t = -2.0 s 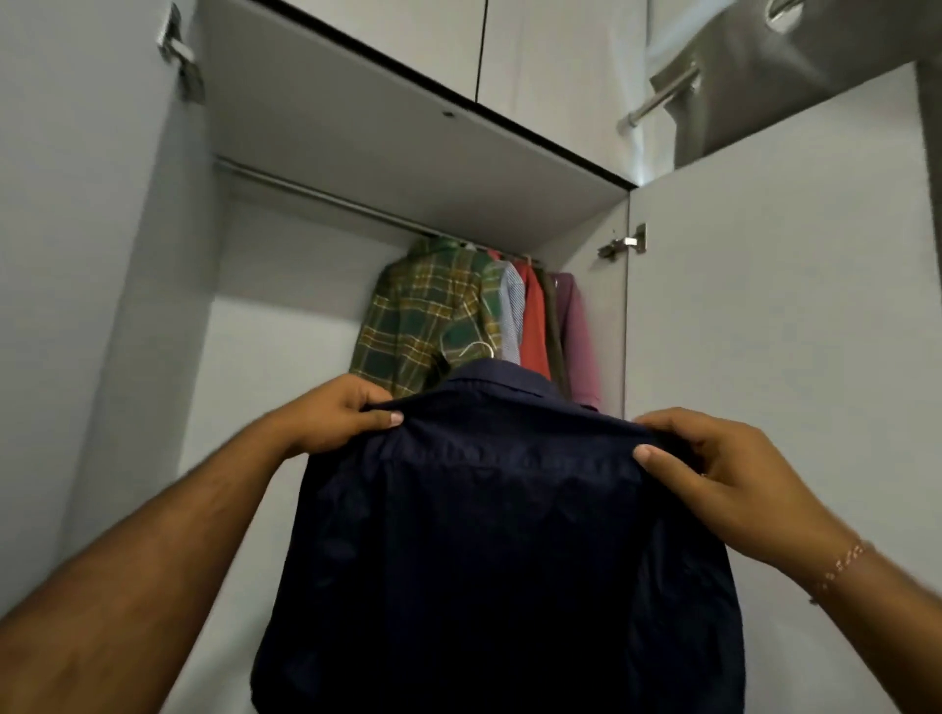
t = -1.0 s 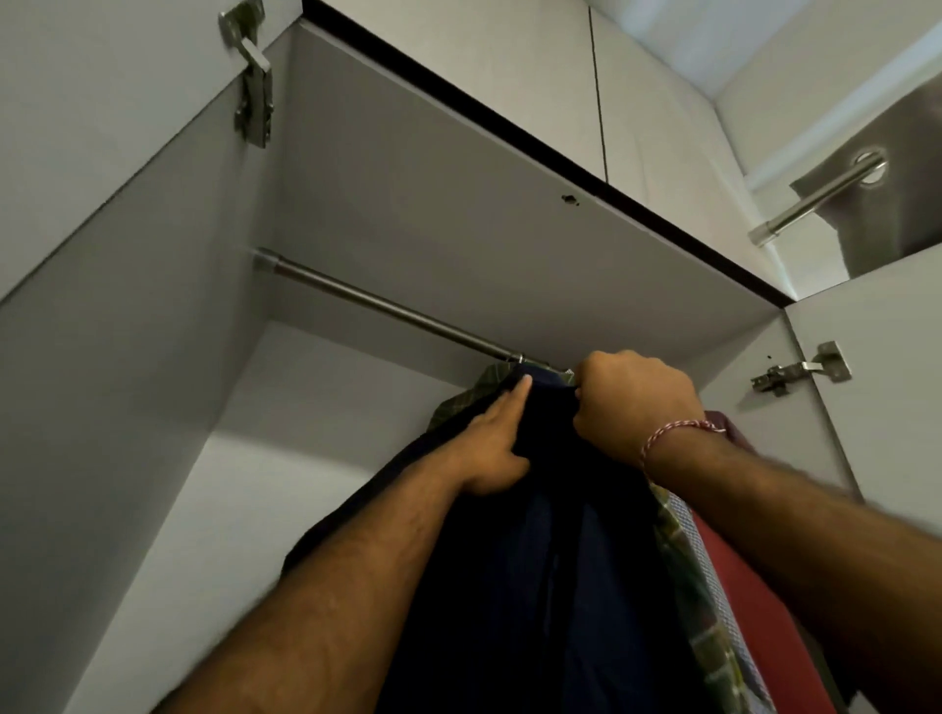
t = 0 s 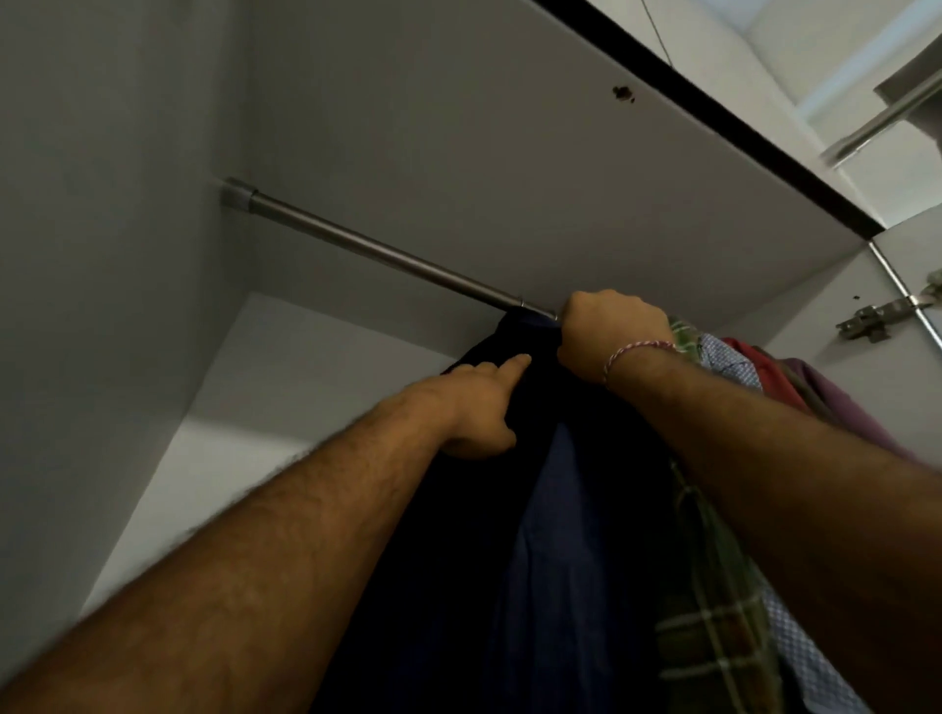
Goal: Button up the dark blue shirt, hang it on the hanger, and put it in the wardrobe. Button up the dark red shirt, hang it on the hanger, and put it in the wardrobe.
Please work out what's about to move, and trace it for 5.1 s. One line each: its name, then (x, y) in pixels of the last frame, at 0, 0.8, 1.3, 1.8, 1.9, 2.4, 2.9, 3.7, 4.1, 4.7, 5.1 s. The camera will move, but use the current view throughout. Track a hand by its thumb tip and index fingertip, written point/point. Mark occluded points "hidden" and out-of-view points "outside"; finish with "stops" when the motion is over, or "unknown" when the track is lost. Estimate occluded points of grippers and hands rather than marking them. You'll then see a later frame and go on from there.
dark blue shirt on a hanger: (523, 545) (530, 671) hidden hidden hidden hidden hidden hidden hidden hidden hidden
left hand: (506, 438)/(523, 345) outside/(738, 618) unknown
right hand: (568, 336)/(576, 329) outside/(765, 558) unknown

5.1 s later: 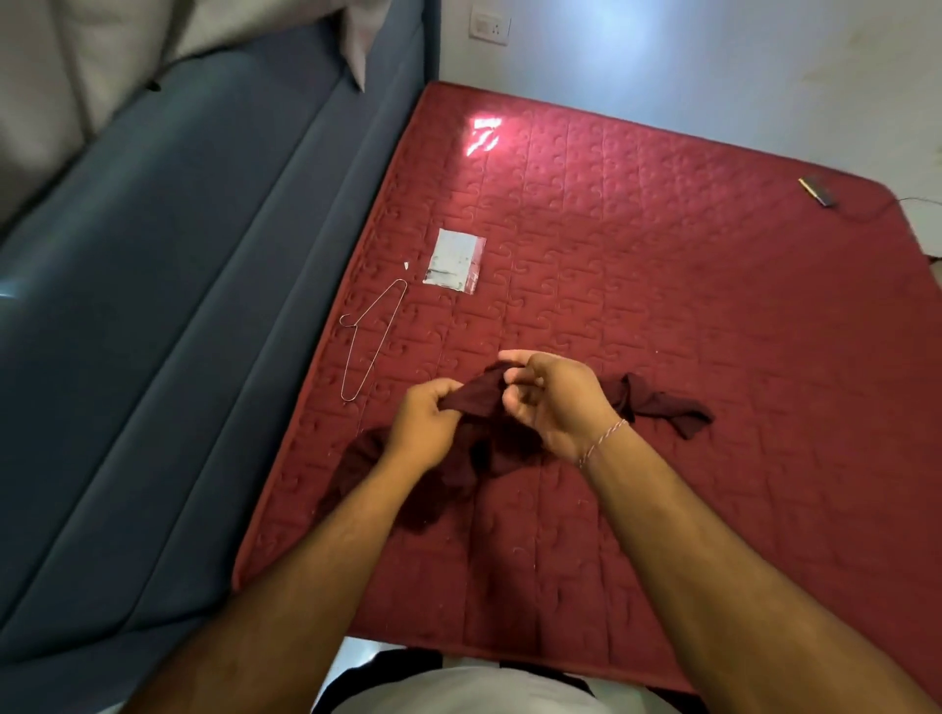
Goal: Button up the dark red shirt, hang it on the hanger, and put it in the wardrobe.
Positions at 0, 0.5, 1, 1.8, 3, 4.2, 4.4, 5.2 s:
dark red shirt: (478, 434) (459, 435) (471, 456) (519, 464) (484, 446) (508, 345) (486, 369) (489, 536)
left hand: (463, 408)/(472, 406) (455, 363)/(468, 375) (472, 396)/(497, 402) (421, 412)/(432, 425) (330, 388)/(346, 408) (329, 95)/(361, 89) (285, 133)/(322, 119) (297, 331)/(326, 334)
right hand: (518, 376)/(496, 360) (459, 430)/(468, 372) (502, 434)/(483, 427) (690, 470)/(699, 473) (687, 418)/(695, 420) (801, 269)/(794, 275) (845, 363)/(842, 364) outside

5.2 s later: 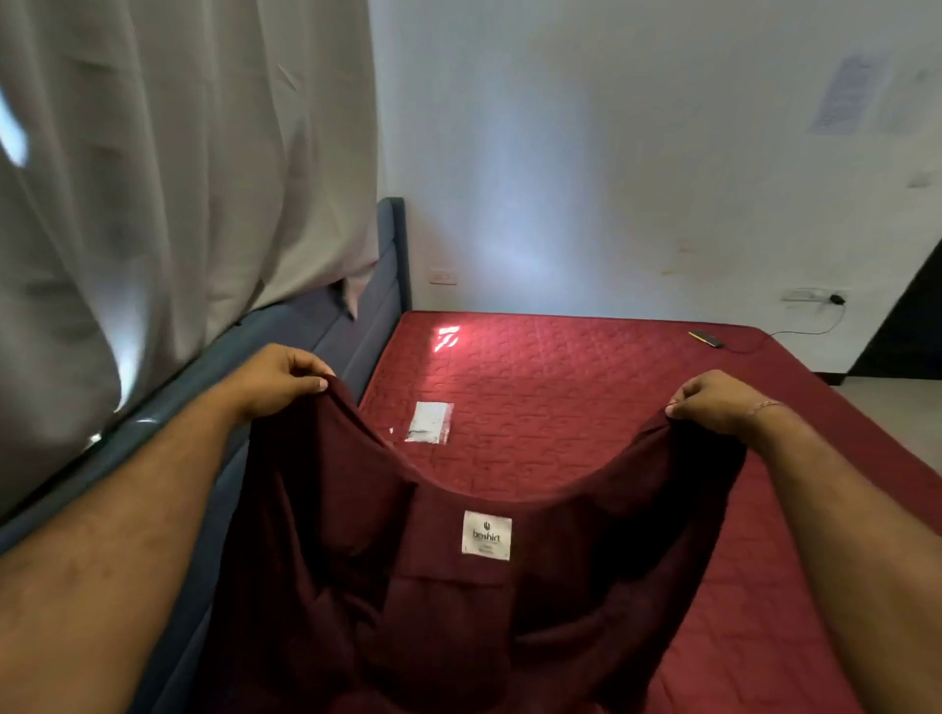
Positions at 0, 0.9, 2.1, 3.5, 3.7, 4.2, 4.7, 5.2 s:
dark red shirt: (456, 596) (455, 677) (484, 614) (454, 625) stops
left hand: (316, 395)/(330, 391) (470, 655)/(475, 643) (430, 496)/(429, 506) (460, 583)/(460, 587) stops
right hand: (673, 417)/(677, 425) (548, 673)/(548, 674) (575, 503)/(574, 495) (463, 594)/(471, 601) (464, 593)/(470, 600) (466, 593)/(467, 598) (476, 593)/(465, 594) (467, 594)/(467, 591)

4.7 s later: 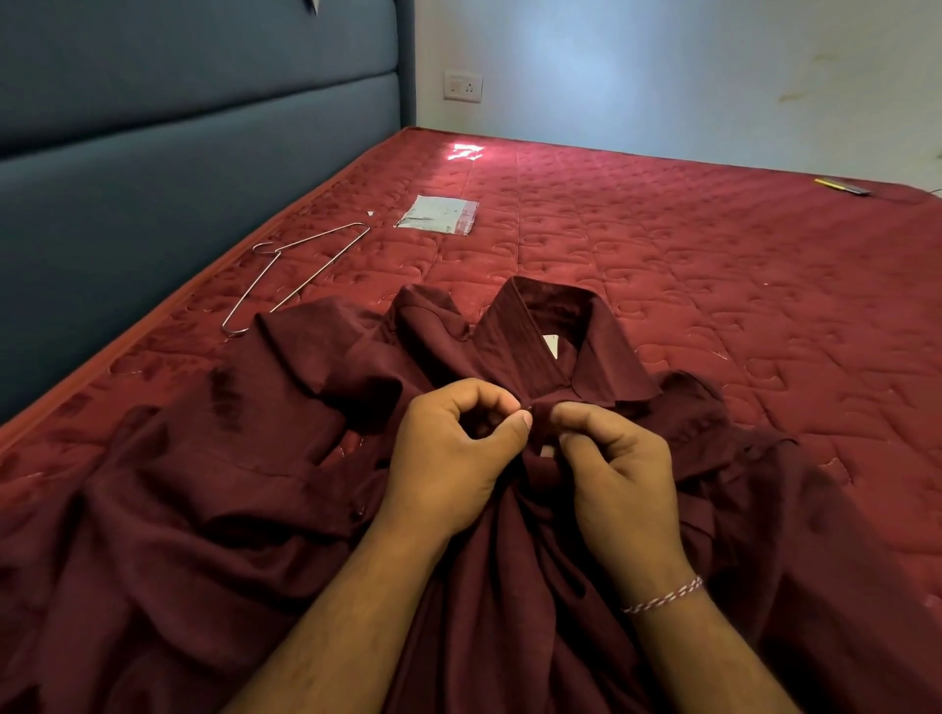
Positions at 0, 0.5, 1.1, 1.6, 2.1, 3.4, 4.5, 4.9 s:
dark red shirt: (500, 515) (499, 521) (503, 521) (502, 525) (503, 531) (492, 542) (471, 542) (493, 541)
left hand: (527, 414)/(524, 418) (520, 414)/(528, 419) (518, 427)/(528, 424) (516, 418)/(530, 429) (519, 424)/(534, 432) (523, 423)/(528, 451) (424, 388)/(405, 395) (522, 433)/(524, 433)
right hand: (562, 433)/(542, 418) (539, 429)/(545, 419) (529, 438)/(535, 417) (525, 438)/(535, 423) (533, 432)/(540, 430) (533, 442)/(543, 448) (565, 439)/(552, 428) (560, 442)/(564, 405)

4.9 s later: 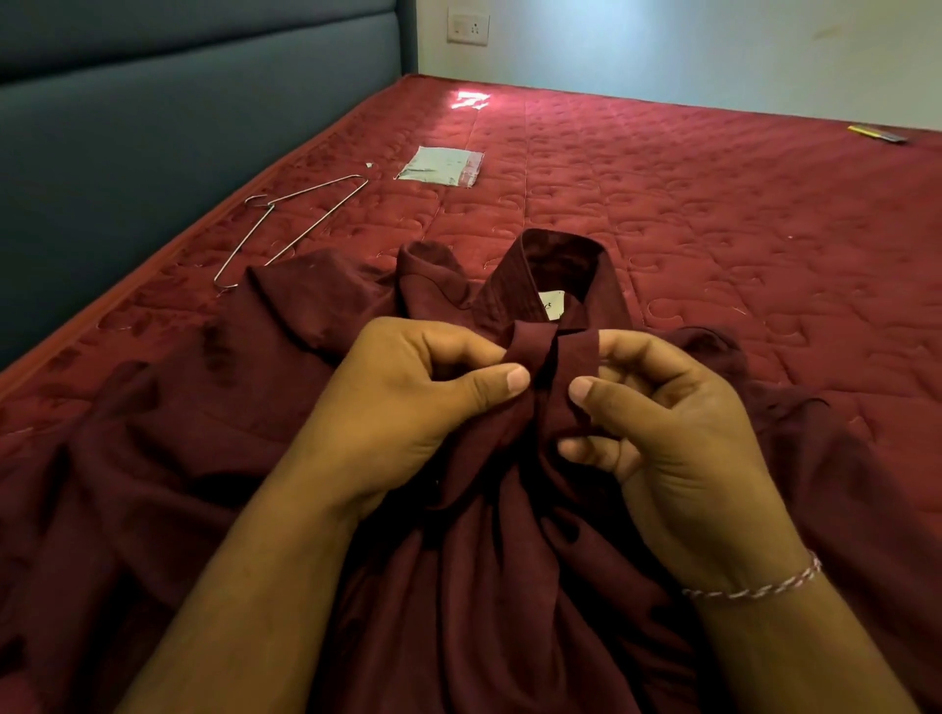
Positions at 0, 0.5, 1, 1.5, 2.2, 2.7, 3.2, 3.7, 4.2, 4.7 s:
dark red shirt: (493, 493) (502, 487) (502, 495) (495, 494) (504, 501) (513, 501) (511, 509) (507, 495) (504, 493) (477, 539)
left hand: (525, 382)/(527, 381) (513, 346)/(507, 365) (543, 372)/(536, 391) (526, 378)/(540, 394) (534, 372)/(547, 398) (536, 373)/(543, 397) (540, 379)/(547, 408) (541, 385)/(556, 410) (526, 360)/(546, 383) (521, 494)/(495, 470)
right hand: (565, 391)/(571, 353) (582, 375)/(626, 312) (558, 389)/(604, 316) (551, 394)/(587, 306) (551, 398)/(572, 327) (554, 396)/(559, 380) (557, 397)/(555, 393) (563, 385)/(559, 378) (575, 379)/(560, 386) (604, 408)/(615, 411)

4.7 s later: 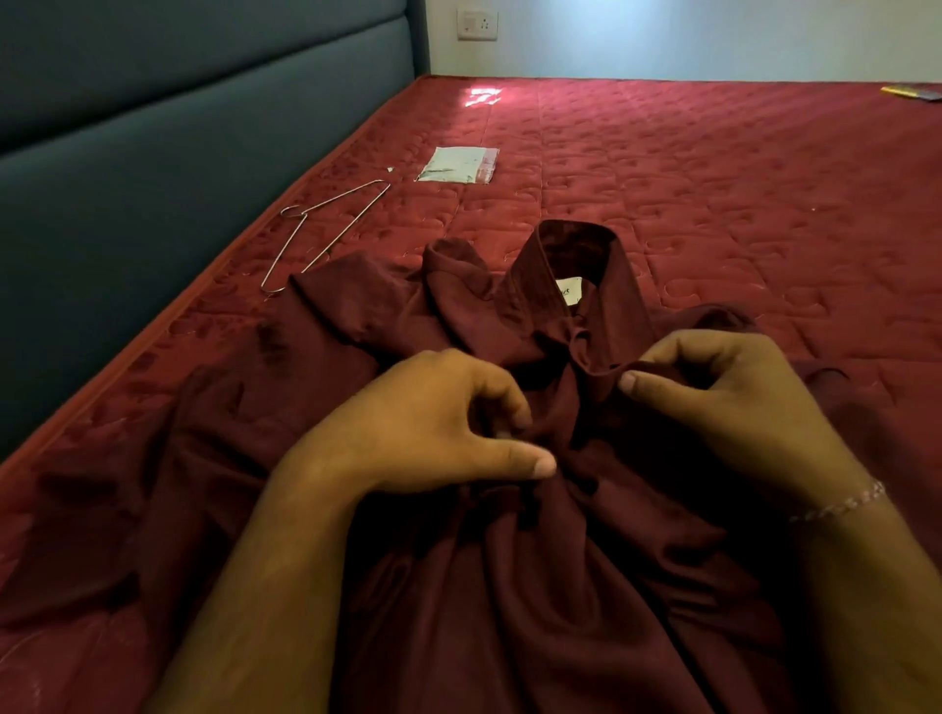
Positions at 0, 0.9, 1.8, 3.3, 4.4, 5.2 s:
dark red shirt: (508, 504) (531, 683) (530, 675) (532, 673) (515, 677) (520, 676)
left hand: (545, 461)/(521, 443) (509, 523)/(504, 557) (538, 585)/(545, 577) (542, 581)/(541, 603) (537, 581)/(546, 605) (540, 582)/(556, 609)
right hand: (620, 384)/(630, 385) (614, 593)/(635, 540) (580, 599)/(619, 530) (584, 614)/(578, 570) (554, 625)/(567, 563) (562, 615)/(571, 611)

